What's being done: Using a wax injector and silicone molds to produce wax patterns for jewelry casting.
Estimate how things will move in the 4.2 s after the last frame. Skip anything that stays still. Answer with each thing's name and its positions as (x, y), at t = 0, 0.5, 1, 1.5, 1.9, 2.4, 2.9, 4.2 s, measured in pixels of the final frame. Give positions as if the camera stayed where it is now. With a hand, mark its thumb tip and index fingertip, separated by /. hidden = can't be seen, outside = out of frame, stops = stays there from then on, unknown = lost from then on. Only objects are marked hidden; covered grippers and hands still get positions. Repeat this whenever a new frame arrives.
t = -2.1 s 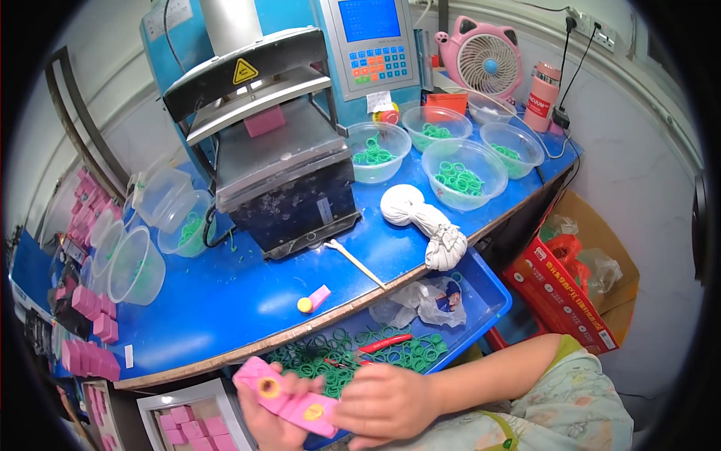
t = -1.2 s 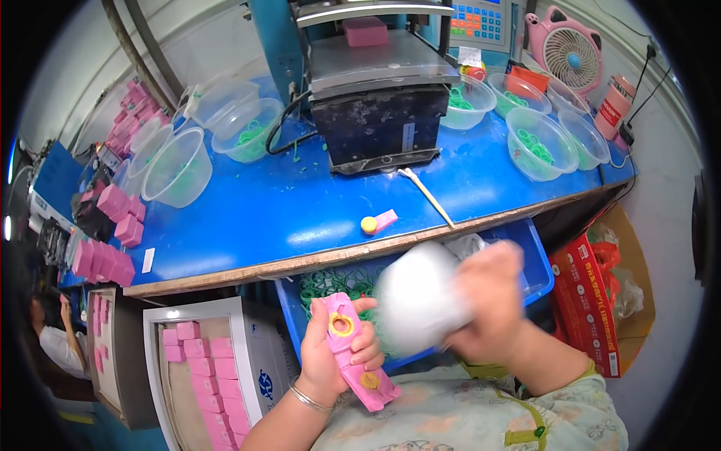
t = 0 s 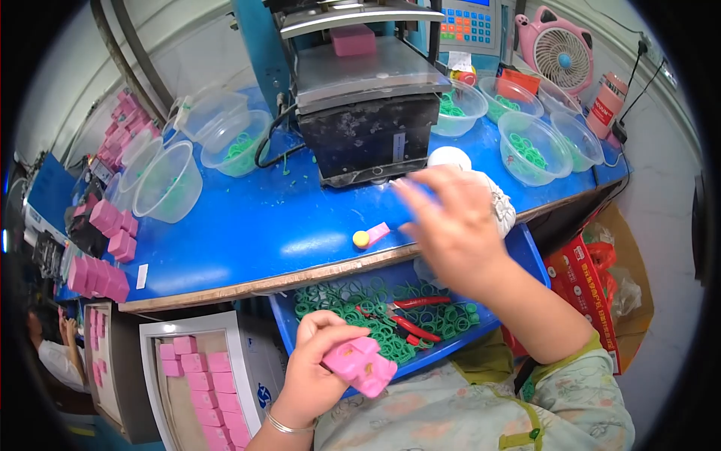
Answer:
pink silicone mold: (359, 364) (353, 348) (364, 359) (382, 385) (381, 376) (371, 354) (373, 366) (370, 345)
pink mold insert with yellow plug: (371, 236) (361, 337) (359, 349) hidden hidden hidden hidden hidden
left hand: (357, 362)/(354, 331) (336, 354)/(337, 331) (353, 361)/(359, 332) (386, 380)/(379, 357) (383, 369)/(370, 349) (377, 354)/(367, 334) (377, 352)/(366, 334) (368, 358)/(365, 322)
right hand: (412, 234)/(409, 192) (382, 339)/(387, 326) (388, 369)/(384, 351) (360, 336)/(380, 347) (364, 346)/(387, 332) (366, 340)/(369, 326) (379, 373)/(397, 357) (384, 355)/(397, 338)

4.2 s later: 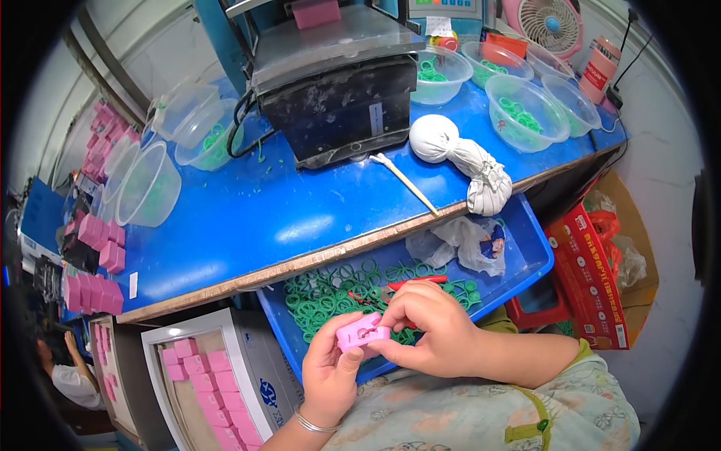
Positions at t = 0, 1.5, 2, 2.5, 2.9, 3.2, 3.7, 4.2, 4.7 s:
pink silicone mold: (363, 336) (341, 320) (245, 264) (308, 292) (236, 247) (346, 326) (348, 305) (350, 31) (326, 7)
pink silicone mold: (315, 14) (315, 14) (330, 16) (336, 255) (260, 222) (245, 230) stops
clear plastic plate: (335, 47) (335, 47) (343, 70) (356, 315) (338, 317) (363, 326) (353, 318) (396, 146) (339, 50)
left hand: (361, 352)/(357, 312) (349, 335)/(326, 296) (267, 292)/(222, 244) (335, 324)/(285, 240) (276, 266)/(215, 224) (379, 369)/(353, 338) (385, 364)/(346, 311) (273, 239)/(237, 211) (274, 240)/(229, 204)
right hand: (378, 346)/(392, 327) (336, 332)/(317, 282) (408, 76)/(367, 112) (405, 351)/(358, 314) (402, 363)/(358, 329) (405, 368)/(377, 363) (414, 382)/(386, 378) (502, 158)/(383, 138) (398, 40)/(371, 67)

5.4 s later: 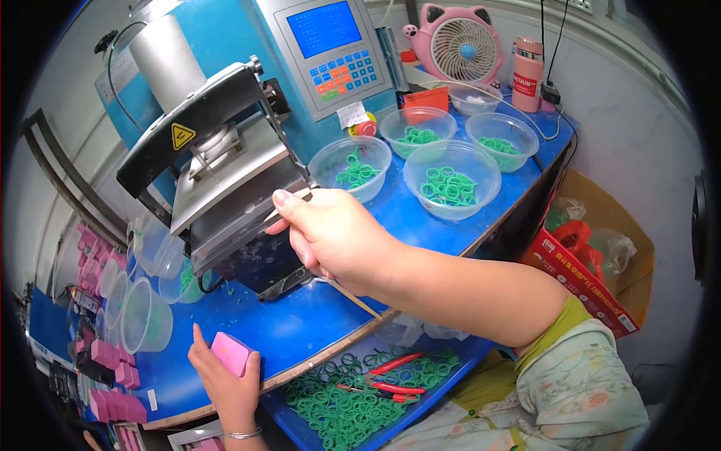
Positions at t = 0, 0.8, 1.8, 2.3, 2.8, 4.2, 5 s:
pink silicone mold: (232, 354) (273, 426) outside outside stops
pink silicone mold: outside outside outside outside (216, 450) outside (254, 443)
pink mold insert with yellow plug: hidden hidden hidden hidden hidden (335, 436) (309, 328)
clear plastic plate: (250, 222) (249, 207) stops
left hand: (253, 358)/(193, 328) (300, 415)/(278, 411) outside outside/(232, 444) (246, 450)/(223, 442) outside/(278, 445) (281, 442)/(289, 426)
right hand: (279, 191)/(273, 235) (306, 159)/(318, 193) (347, 132)/(353, 159) (333, 144)/(342, 178) (338, 436)/(344, 415) (330, 414)/(357, 439) (315, 340)/(320, 326)

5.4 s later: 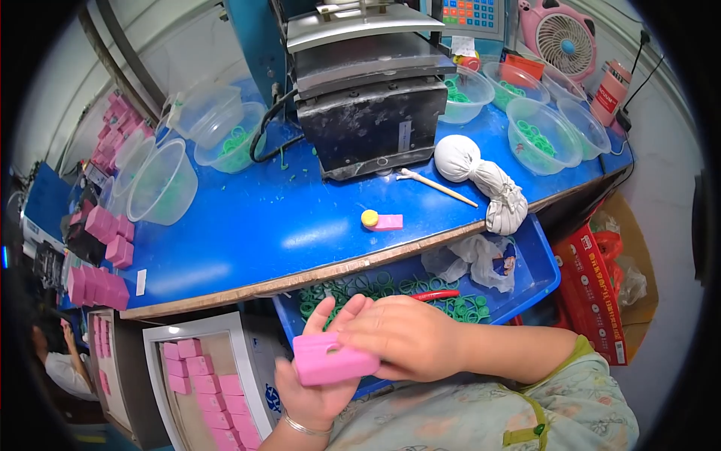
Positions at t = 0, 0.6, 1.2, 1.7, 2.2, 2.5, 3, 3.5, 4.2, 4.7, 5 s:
pink silicone mold: (335, 357) (377, 337) (371, 344) (362, 353) (334, 363) (339, 365) (337, 357) (330, 365) (367, 374) (363, 370) (366, 381)
green wax ring: hidden hidden hidden (353, 352) (340, 358) (334, 361) (356, 381) (392, 313) (362, 347) (350, 349) (355, 351)
left hand: (287, 355)/(334, 299) (416, 385)/(363, 305) (381, 363)/(355, 313) (354, 408)/(356, 311) (269, 335)/(306, 305) (266, 321)/(309, 290) (283, 330)/(330, 302) (302, 350)/(311, 309) (362, 357)/(355, 333) (355, 355)/(349, 335) (359, 357)/(356, 334)
right hand: (369, 375)/(346, 347) (369, 342)/(388, 343) (399, 351)/(381, 341) (408, 319)/(377, 332) (368, 376)/(356, 355) (371, 340)/(362, 338) (357, 383)/(350, 362) (376, 329)/(370, 320) (392, 347)/(386, 331) (401, 308)/(416, 310) (451, 203)/(446, 184)

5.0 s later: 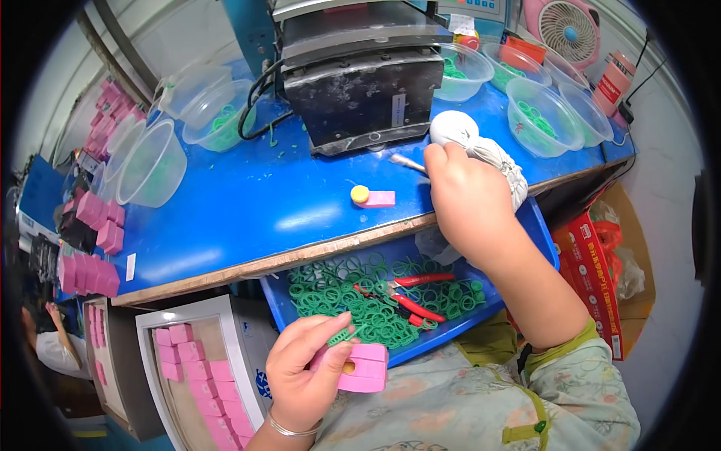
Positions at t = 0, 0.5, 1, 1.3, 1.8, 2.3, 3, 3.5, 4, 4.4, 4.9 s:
pink silicone mold: (356, 368) (357, 370) (361, 375) (362, 377) (363, 377) (363, 377) (360, 373) (369, 374) (360, 374) stops
wooden-handled blade tool: (418, 167) (476, 258) (453, 374) (449, 377) (443, 380) (447, 363) (469, 215) (410, 164) stops
green wax ring: (341, 336) (343, 341) (347, 351) (347, 353) (347, 354) (346, 352) (343, 355) (350, 349) stops
left hand: (346, 342)/(343, 318) (350, 346)/(349, 320) (355, 354)/(352, 328) (355, 357)/(351, 329) (358, 357)/(351, 329) (352, 357)/(350, 329) (358, 358)/(349, 330) (372, 359)/(356, 328) (350, 346)/(346, 322) (368, 356)/(347, 322) (369, 359)/(342, 323)
right hand: (444, 182)/(438, 162) (449, 269)/(444, 257) (398, 377)/(392, 361) (391, 376)/(396, 364) (390, 376)/(382, 359) (397, 375)/(379, 366) (444, 214)/(452, 175) (384, 353)/(383, 336) (380, 358)/(383, 346) stops

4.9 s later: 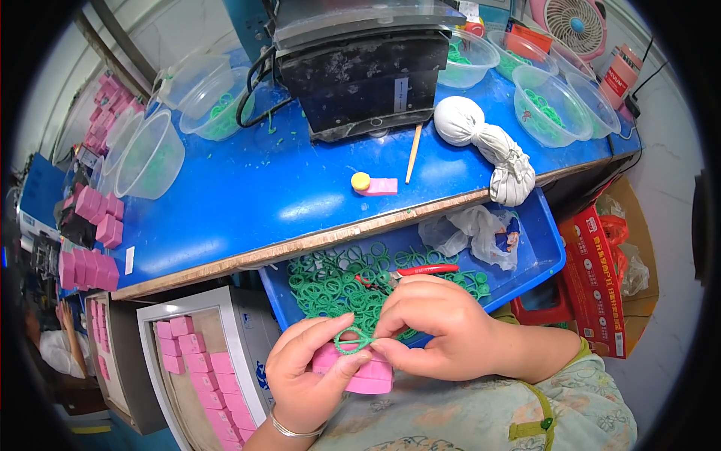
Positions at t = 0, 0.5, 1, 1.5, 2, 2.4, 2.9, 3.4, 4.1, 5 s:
pink silicone mold: (358, 370) (329, 331) (358, 352) (348, 358) (350, 349) (352, 356) (371, 379) (352, 336) (375, 354) (371, 366)
pink mold insert with yellow plug: (373, 184) (373, 184) (373, 184) (356, 198) (351, 343) (346, 342) (384, 371) (377, 362) (368, 351) hidden
green wax ring: (350, 341) (366, 303) (516, 35) hidden hidden hidden hidden hidden hidden hidden
left hand: (369, 354)/(342, 317) (282, 305)/(341, 301) (369, 373)/(362, 328) (344, 346)/(333, 315) (343, 343)/(335, 315) (349, 344)/(344, 321) (370, 375)/(369, 353) (355, 329)/(337, 304) (354, 340)/(347, 321) (377, 354)/(366, 333)
right hand: (380, 349)/(386, 338) (400, 322)/(408, 304) (532, 48)/(539, 57) (370, 207)/(370, 191) (390, 351)/(382, 339) (380, 366)/(383, 347) (353, 341)/(367, 345) (361, 342)/(350, 306) (373, 364)/(364, 354) (385, 369)/(399, 349)

